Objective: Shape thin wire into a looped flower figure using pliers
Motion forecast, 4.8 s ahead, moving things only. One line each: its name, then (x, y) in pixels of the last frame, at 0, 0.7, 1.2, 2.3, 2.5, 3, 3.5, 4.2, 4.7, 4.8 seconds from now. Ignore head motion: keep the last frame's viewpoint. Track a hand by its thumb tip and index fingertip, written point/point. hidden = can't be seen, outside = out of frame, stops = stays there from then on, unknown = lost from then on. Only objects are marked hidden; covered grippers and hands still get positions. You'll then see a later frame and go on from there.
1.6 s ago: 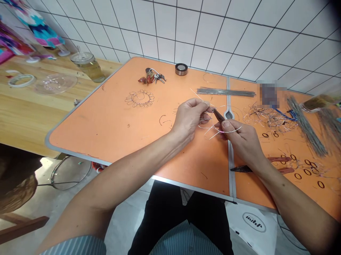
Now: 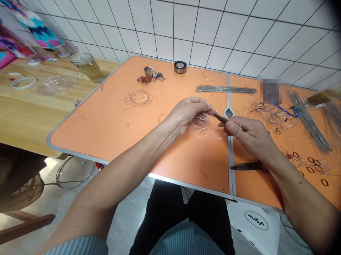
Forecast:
yellow-handled pliers: (225, 121) (223, 122) (224, 121) (234, 115) (237, 114) (238, 114) (236, 115) (238, 115) (235, 115) (235, 115)
unfinished wire ring with petal loops: (217, 125) (214, 123) (216, 123) (224, 133) (224, 131) (223, 133) stops
left hand: (213, 106)/(208, 110) (213, 105)/(205, 107) (216, 104)/(207, 106) (223, 115)/(216, 116) (222, 113)/(213, 115) (222, 114)/(214, 116) (220, 113)/(214, 116) (219, 110)/(209, 112) (218, 113)/(211, 114) (218, 114)/(212, 112)
right hand: (224, 123)/(221, 131) (222, 123)/(221, 131) (224, 124)/(220, 129) (226, 118)/(225, 118) (221, 123)/(226, 117) (218, 119)/(225, 118) (217, 121)/(226, 121) (217, 121)/(225, 119) (216, 123)/(224, 121) (216, 124)/(224, 122)

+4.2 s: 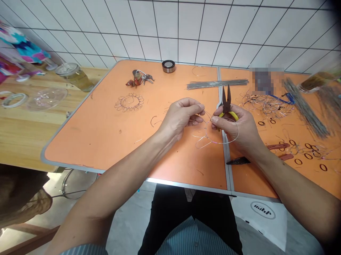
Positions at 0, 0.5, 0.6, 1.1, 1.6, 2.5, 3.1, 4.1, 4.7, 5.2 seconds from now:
yellow-handled pliers: (226, 109) (224, 110) (224, 110) (225, 111) (225, 111) (226, 112) (225, 112) (216, 119) (209, 118) (208, 116)
unfinished wire ring with petal loops: (215, 130) (214, 131) (214, 131) (213, 131) (212, 131) (211, 132) (209, 130) (196, 119) (198, 117) (200, 115)
left hand: (207, 106)/(199, 109) (208, 110)/(201, 112) (208, 110)/(201, 109) (209, 109)/(201, 111) (210, 107)/(202, 110) (210, 106)/(198, 109) (210, 106)/(198, 108) (193, 94)/(185, 98) stops
right hand: (207, 118)/(216, 115) (207, 119)/(215, 117) (206, 121)/(214, 117) (207, 120)/(215, 117) (204, 120)/(215, 117) (209, 122)/(215, 119) (207, 122)/(213, 119) (209, 120)/(212, 132) (207, 111)/(205, 129) (206, 110)/(204, 127)

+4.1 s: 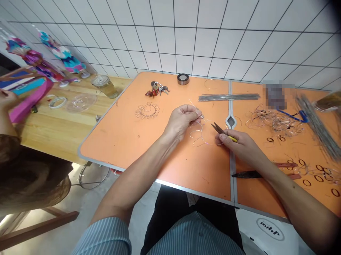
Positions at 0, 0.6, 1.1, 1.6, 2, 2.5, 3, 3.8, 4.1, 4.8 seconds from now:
yellow-handled pliers: (224, 134) (217, 133) (217, 132) (218, 132) (218, 131) (219, 132) (225, 132) (224, 138) (224, 139) (228, 127)
unfinished wire ring with petal loops: (206, 132) (208, 131) (209, 129) (214, 128) (214, 128) (214, 130) (209, 135) (210, 145) (210, 146) (203, 142)
left hand: (204, 111)/(197, 113) (203, 110)/(197, 113) (204, 110)/(198, 113) (206, 110)/(199, 114) (204, 110)/(199, 114) (205, 110)/(199, 114) (210, 112)/(201, 116) (214, 123)/(205, 122) (212, 125)/(205, 125) (207, 121)/(204, 121)
right hand: (217, 135)/(220, 145) (216, 128)/(213, 142) (216, 127)/(212, 140) (216, 126)/(213, 140) (217, 126)/(214, 140) (217, 127)/(214, 140) (219, 132)/(222, 142) (213, 143)/(219, 146) (213, 144)/(220, 147) (218, 131)/(219, 134)

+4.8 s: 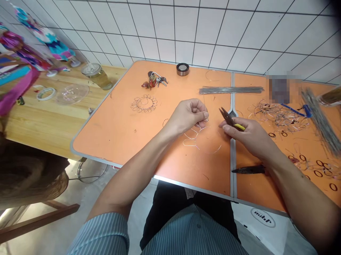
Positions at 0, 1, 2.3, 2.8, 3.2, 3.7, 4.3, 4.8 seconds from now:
yellow-handled pliers: (231, 121) (217, 115) (216, 113) (223, 114) (224, 113) (219, 115) stops
unfinished wire ring with petal loops: (204, 137) (208, 133) (205, 128) (206, 124) (202, 123) (201, 124) stops
left hand: (208, 115)/(205, 115) (210, 110)/(207, 112) (204, 108)/(204, 113) (208, 100)/(202, 106) (204, 103)/(201, 108) (202, 104)/(202, 109) stops
right hand: (220, 126)/(220, 129) (207, 123)/(212, 125) (203, 118)/(208, 122) (220, 114)/(220, 121) (222, 114)/(223, 117) (216, 118)/(222, 121) (217, 118)/(225, 123) (217, 119)/(224, 123)

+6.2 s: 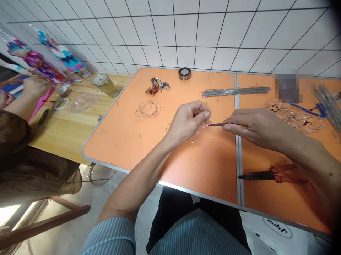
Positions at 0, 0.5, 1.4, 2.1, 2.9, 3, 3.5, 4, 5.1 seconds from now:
left hand: (213, 112)/(209, 117) (218, 113)/(209, 118) (219, 108)/(208, 114) (223, 112)/(210, 117) (220, 111)/(208, 116) (219, 112)/(208, 117) (210, 115)/(207, 119) (210, 114)/(207, 119) (207, 115)/(207, 119)

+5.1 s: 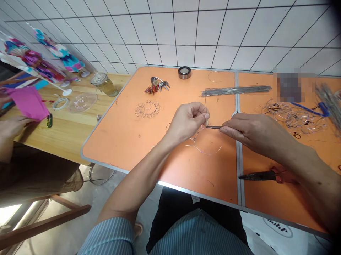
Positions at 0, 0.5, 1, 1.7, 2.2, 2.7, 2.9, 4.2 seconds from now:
yellow-handled pliers: (222, 127) (222, 128) (228, 125) (227, 126) (225, 130) (224, 131) (223, 129) (223, 135)
unfinished wire ring with petal loops: (204, 140) (205, 140) (205, 137) (206, 139) (206, 141) (206, 141) (205, 135) (209, 127)
left hand: (207, 115)/(207, 119) (207, 116)/(207, 120) (211, 112)/(206, 116) (223, 110)/(207, 116) (220, 116)/(210, 119) (224, 118)/(211, 121) (220, 110)/(206, 114) (205, 104)/(204, 108)
right hand: (222, 130)/(224, 133) (222, 130)/(228, 137) (230, 124)/(227, 131) (227, 126)/(226, 133) (223, 130)/(226, 138) (223, 131)/(225, 138) (222, 130)/(221, 135) (209, 118)/(212, 120)

